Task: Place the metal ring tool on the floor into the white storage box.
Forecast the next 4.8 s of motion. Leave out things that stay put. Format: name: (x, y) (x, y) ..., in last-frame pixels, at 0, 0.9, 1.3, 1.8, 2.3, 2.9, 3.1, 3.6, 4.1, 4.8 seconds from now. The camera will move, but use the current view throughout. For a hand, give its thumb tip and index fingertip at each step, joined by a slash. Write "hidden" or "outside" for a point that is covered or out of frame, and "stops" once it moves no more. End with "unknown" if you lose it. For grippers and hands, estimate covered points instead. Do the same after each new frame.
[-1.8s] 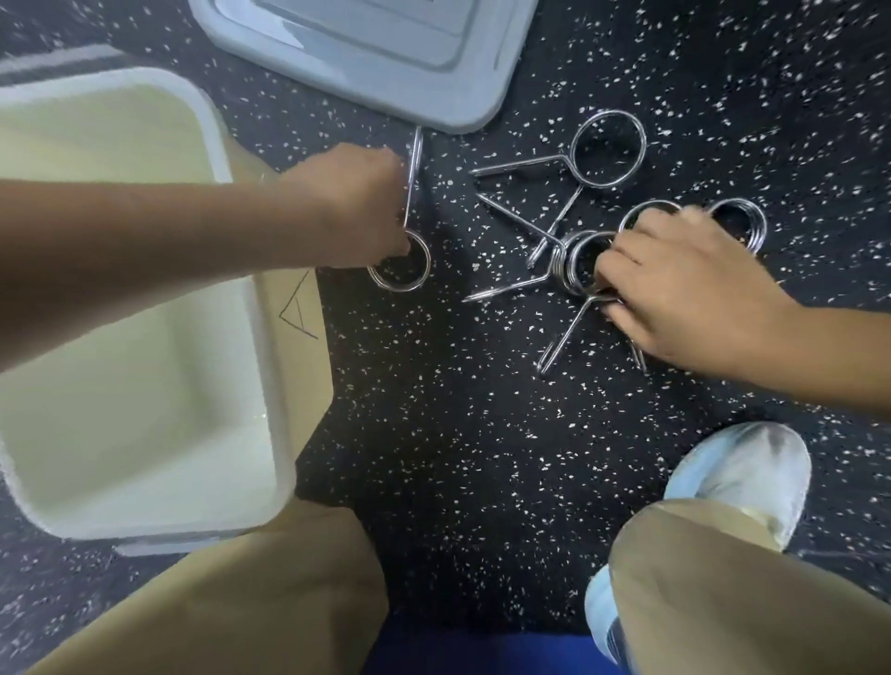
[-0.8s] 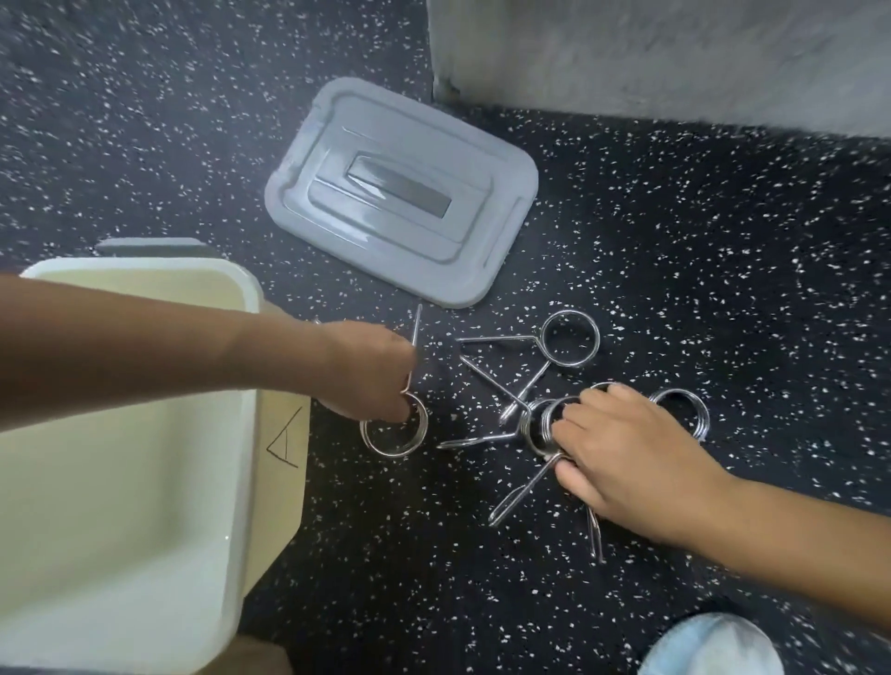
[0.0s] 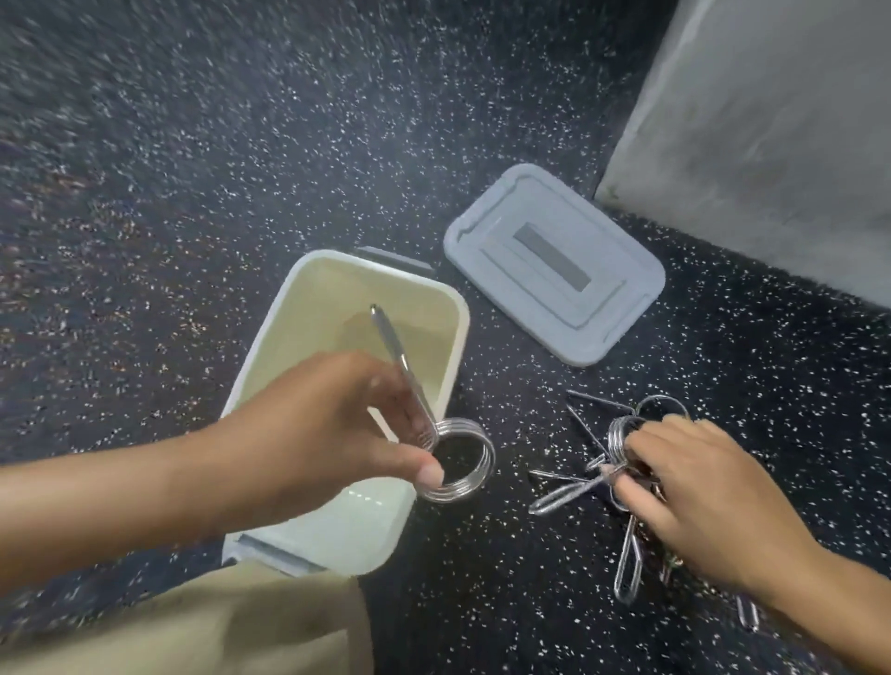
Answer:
metal spring clip with ring: (434, 434) (351, 425) (356, 440) (347, 453) (337, 444) (346, 450) (348, 452) (333, 463) stops
metal spring clip with ring: (620, 470) (391, 329) (357, 338) (363, 341) (369, 357) stops
metal spring clip with ring: (596, 462) (596, 462) (596, 462) (596, 462) (596, 462) (596, 462) (596, 462) (596, 462) (596, 462) (624, 483)
left hand: (455, 486)/(432, 449) (348, 419)/(341, 416) (324, 429)/(341, 422) (347, 426)/(332, 424) (345, 436)/(324, 432) (355, 465)/(345, 451) (354, 463)/(342, 455) (362, 419)/(344, 418) (518, 418)/(482, 421) (587, 486)/(622, 488)
right hand: (616, 481)/(644, 489) (367, 335)/(389, 332) (340, 331)/(354, 330) (341, 340)/(349, 341) (345, 362)/(351, 363) (359, 339)/(362, 353) (359, 341)/(368, 346) (357, 346)/(354, 343) (590, 388)/(575, 381) (710, 510)/(692, 492)

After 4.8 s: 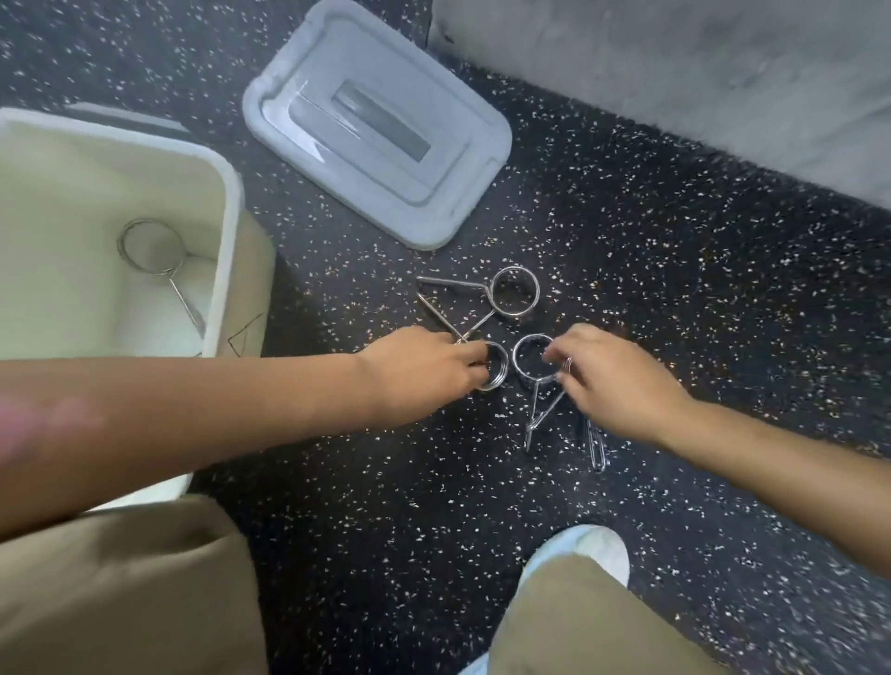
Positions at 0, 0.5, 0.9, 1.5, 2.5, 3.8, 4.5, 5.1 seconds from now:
metal spring clip with ring: (480, 362) (476, 365) (493, 348) (284, 299) (10, 360) (103, 393) (45, 405) outside
metal spring clip with ring: (537, 373) (542, 366) (560, 345) (511, 353) (328, 317) (101, 226) (155, 242) (165, 249)
left hand: (439, 372)/(478, 367) (452, 368)/(489, 366) (478, 360)/(482, 353) (344, 269)/(299, 297) (43, 320)/(76, 311) (95, 381)/(104, 360) (98, 384)/(90, 379) (81, 328)/(84, 334)
right hand: (557, 371)/(543, 357) (561, 378)/(552, 374) (563, 355)/(562, 345) (506, 370)/(513, 364) (316, 335)/(299, 318) (74, 226)/(83, 224) (132, 233)/(174, 245) (74, 229)/(76, 243)

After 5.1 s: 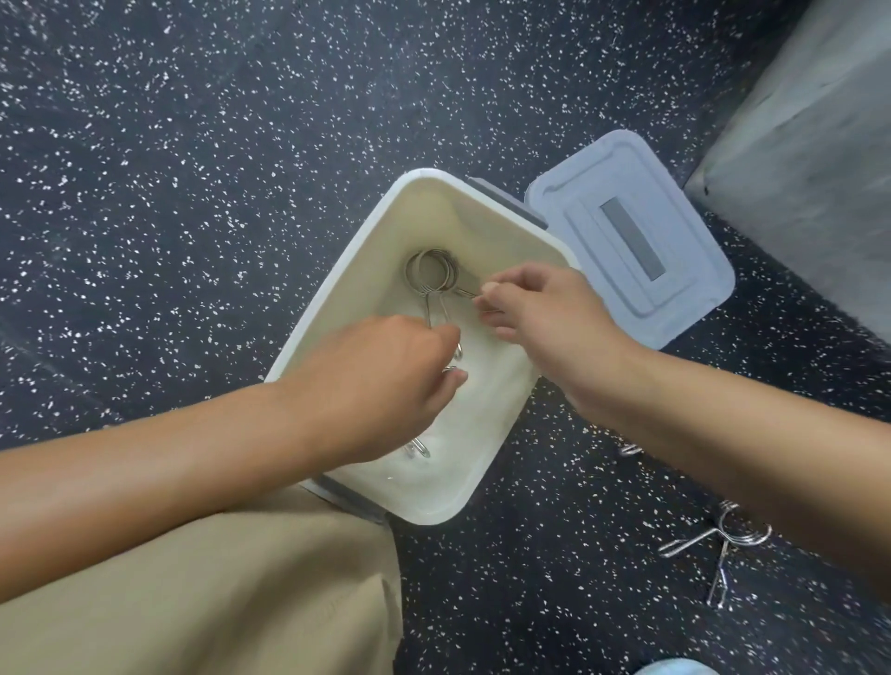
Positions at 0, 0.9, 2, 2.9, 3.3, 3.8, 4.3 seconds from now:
metal spring clip with ring: (698, 416) (698, 416) (702, 422) (676, 378) (579, 323) (407, 344) (379, 373)
metal spring clip with ring: (734, 536) (734, 536) (745, 546) (751, 496) (715, 441) (631, 374) (568, 291)
left hand: (467, 364)/(440, 360) (713, 442)/(679, 424) (675, 437)/(669, 415) (676, 425)/(642, 399) (599, 364)/(575, 340) (415, 367)/(408, 368) (407, 408)/(382, 407)
right hand: (485, 287)/(474, 294) (823, 466)/(809, 468) (740, 528)/(731, 508) (730, 500)/(735, 478) (709, 455)/(705, 438) (635, 399)/(626, 384) (583, 299)/(565, 298)

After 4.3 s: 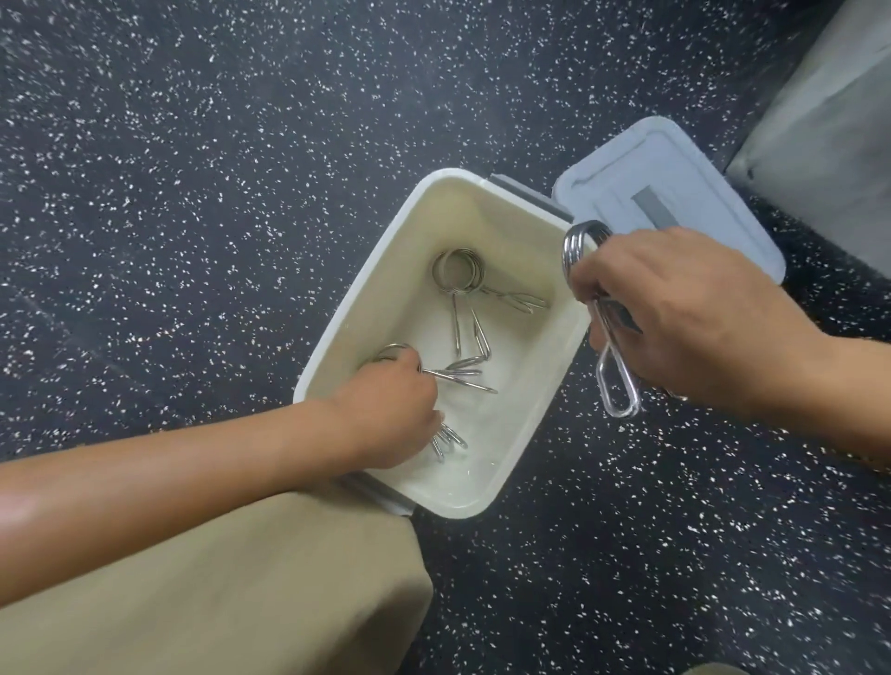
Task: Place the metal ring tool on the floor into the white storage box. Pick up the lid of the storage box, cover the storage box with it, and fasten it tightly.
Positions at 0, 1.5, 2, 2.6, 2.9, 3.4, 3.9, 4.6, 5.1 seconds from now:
metal spring clip with ring: (408, 370) (440, 394) (440, 394) (440, 394) (440, 394) (440, 394) (440, 394) hidden hidden
metal spring clip with ring: (592, 283) (463, 280) (463, 280) (463, 280) (463, 280) (463, 280) hidden hidden hidden
gray plastic box lid: (665, 223) (665, 223) (665, 231) (673, 250) (724, 286) (706, 346) (519, 371) (469, 331) (460, 340)
left hand: (436, 404)/(412, 404) (428, 347)/(409, 349) (455, 342)/(446, 341) (450, 337)/(444, 335) (467, 340)/(460, 335) (483, 324)/(472, 330) (380, 280)/(369, 300) (367, 394)/(388, 312) (372, 495)/(430, 386)
right hand: (608, 290)/(589, 290) (528, 232)/(512, 235) (658, 218)/(677, 201) (669, 239)/(702, 220) (706, 263)/(752, 273) (693, 319)/(757, 365) (534, 343)/(549, 370) (513, 219)/(527, 191) (473, 233)/(527, 174)

